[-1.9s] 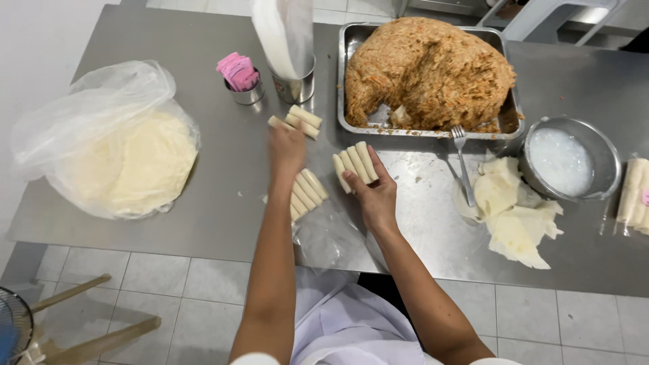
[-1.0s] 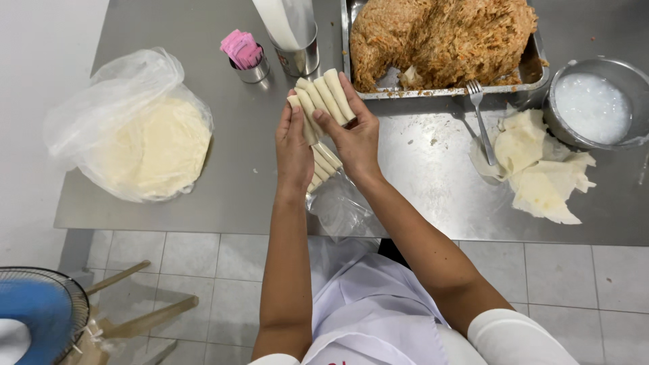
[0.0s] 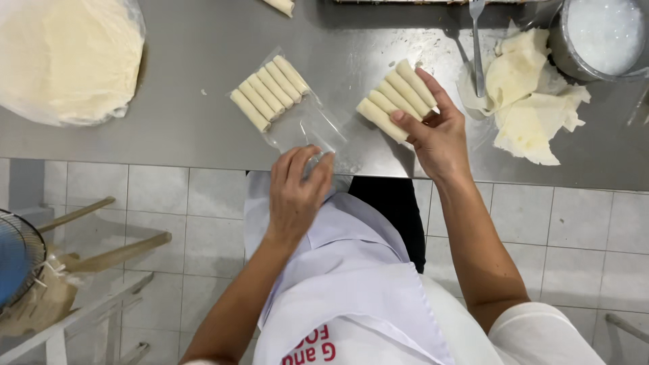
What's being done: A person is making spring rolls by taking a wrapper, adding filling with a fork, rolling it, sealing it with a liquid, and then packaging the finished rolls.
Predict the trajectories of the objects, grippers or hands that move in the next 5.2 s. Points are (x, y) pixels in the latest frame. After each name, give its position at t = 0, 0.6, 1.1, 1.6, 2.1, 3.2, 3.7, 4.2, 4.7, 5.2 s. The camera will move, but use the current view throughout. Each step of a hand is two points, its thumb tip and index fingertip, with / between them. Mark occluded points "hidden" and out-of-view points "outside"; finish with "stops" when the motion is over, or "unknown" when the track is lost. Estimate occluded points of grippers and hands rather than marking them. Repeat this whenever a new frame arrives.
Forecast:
bunch of spring rolls: (398, 100) (356, 184) (408, 136) (356, 164) (312, 119) (304, 94) (304, 94) (304, 94) hidden hidden
single spring roll: (279, 5) (279, 5) (279, 5) (279, 5) (279, 5) (320, 21) (623, 37) (352, 124) (331, 81) hidden
clear plastic packet of spring rolls: (287, 112) (290, 123) (300, 110) (302, 109) (294, 100) (289, 78) (296, 81) (298, 76) (295, 77) (283, 70)
left hand: (323, 166)/(323, 160) (346, 172)/(338, 158) (327, 158)/(304, 130) (332, 176)/(331, 175) (276, 116)/(279, 97) (265, 29)/(256, 6) (295, 94)/(274, 70) (323, 135)/(311, 99) (319, 143)/(286, 100) (297, 122)/(294, 109)
right hand: (396, 117)/(427, 74) (362, 208)/(366, 151) (411, 158)/(423, 114) (346, 182)/(371, 155) (307, 138)/(335, 111) (344, 13)/outside (609, 42)/(611, 54) (360, 148)/(358, 129) (335, 114)/(332, 65) (312, 140)/(307, 109)

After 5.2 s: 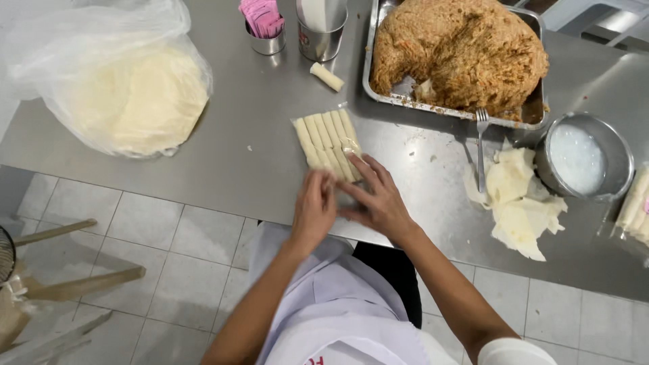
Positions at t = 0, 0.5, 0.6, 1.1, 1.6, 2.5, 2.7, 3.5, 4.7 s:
clear plastic packet of spring rolls: (329, 145) (325, 167) (326, 166) (328, 171) (333, 154) (317, 153) (322, 152) (324, 151) (348, 173)
pink label: hidden hidden hidden hidden hidden hidden hidden (381, 211) (347, 171)
left hand: (332, 189)/(333, 178) (314, 211)/(300, 158) (334, 231)/(317, 171) (350, 222)/(342, 220) (348, 214)/(347, 218) (276, 61)/(266, 47) (281, 18)/(274, 12) (359, 199)/(363, 193) (363, 195)/(367, 173)
right hand: (342, 207)/(344, 180) (360, 217)/(368, 213) (353, 217)/(372, 196) (350, 224)/(349, 209) (559, 144)/(578, 149) (347, 178)/(334, 165) (360, 188)/(343, 169) (380, 209)/(379, 202) (419, 188)/(401, 182)

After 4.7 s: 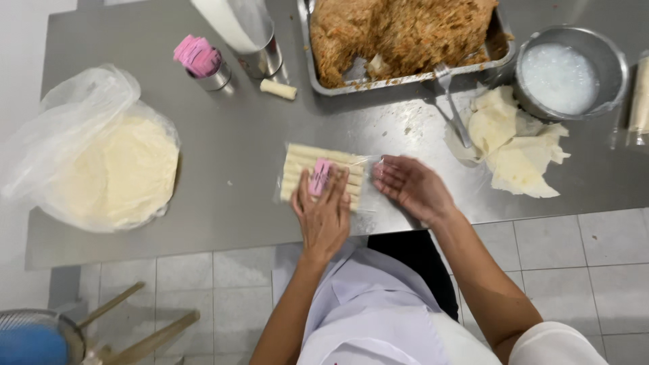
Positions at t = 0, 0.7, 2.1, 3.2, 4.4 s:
clear plastic packet of spring rolls: (322, 177) outside hidden hidden hidden
large translucent plastic bag: (86, 127) hidden (83, 174) (86, 148) (113, 169)
batch of round wrappers: hidden hidden (77, 175) (84, 129) (110, 149)
left hand: (341, 194)/(341, 172) (317, 185)/(274, 167) (147, 215)/(146, 222) (151, 207)/(122, 191) (124, 228)/(108, 220)
right hand: (397, 168)/(380, 167) outside (108, 204)/(88, 187) (104, 113)/(106, 117) (131, 129)/(143, 128)

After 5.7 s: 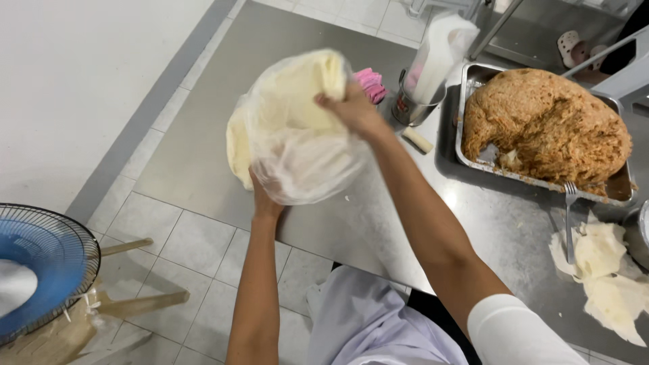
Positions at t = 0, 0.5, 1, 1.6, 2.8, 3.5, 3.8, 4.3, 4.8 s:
large translucent plastic bag: (304, 137) (319, 76) (283, 99) (305, 98) stops
batch of round wrappers: (304, 93) (511, 152) (456, 242) (547, 234) (281, 148) stops
single thin round wrapper: hidden hidden hidden (454, 241) (446, 226) (495, 220) (469, 243) (447, 243) (449, 192)
left hand: (300, 180)/(292, 159) (297, 94)/(281, 75) (232, 145)/(217, 140) (432, 215)/(417, 211) (427, 204)/(433, 190) (459, 216)/(429, 193) (428, 240)/(428, 240) (422, 231)/(426, 225) (428, 173)/(414, 178)
right hand: (317, 101)/(325, 101) (570, 142)/(582, 117) (443, 228)/(451, 216) (528, 249)/(515, 241) (448, 212)/(453, 199) (535, 215)/(527, 198) (486, 256)/(499, 236) (456, 244)/(447, 242) (476, 191)/(481, 186)

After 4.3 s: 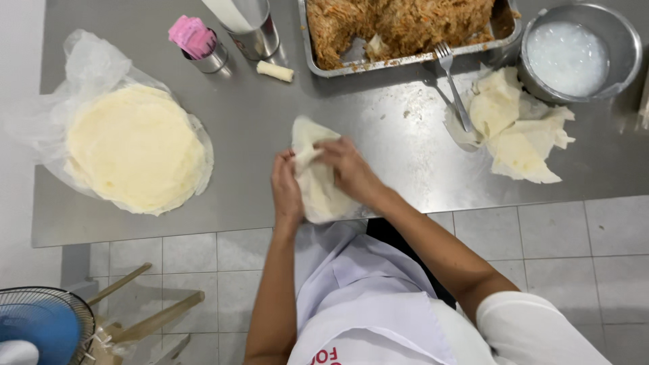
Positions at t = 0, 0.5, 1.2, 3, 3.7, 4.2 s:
single thin round wrapper: (322, 172) (279, 125) (282, 132) (317, 157) stops
torn wrapper piece: (527, 145) (527, 145) (527, 145) (528, 146) (386, 182) (312, 145)
left hand: (295, 172)/(301, 163) (243, 116)/(241, 126) (290, 140)/(292, 132) unknown
right hand: (331, 169)/(320, 172) (311, 111)/(318, 102) (325, 141)/(341, 94) (556, 135)/(561, 146) (397, 165)/(394, 160) (322, 142)/(320, 132)

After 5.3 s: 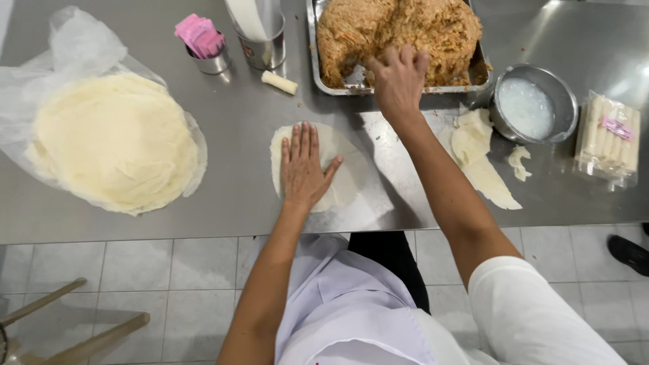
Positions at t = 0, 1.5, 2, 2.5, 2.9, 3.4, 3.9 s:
single thin round wrapper: (316, 167) (316, 157) (310, 144) (321, 148) (318, 143) (325, 185) (318, 178)
left hand: (342, 162)/(314, 131) (320, 187)/(322, 177) (310, 166)/(310, 162) (302, 172)/(310, 170) (324, 182)/(321, 153) (328, 217)/(334, 201) (333, 217)/(333, 204)
right hand: (375, 71)/(368, 68) (347, 179)/(344, 180) (328, 168)/(330, 166) (334, 168)/(344, 176) (330, 171)/(333, 169) (539, 92)/(518, 115) (335, 184)/(321, 160)

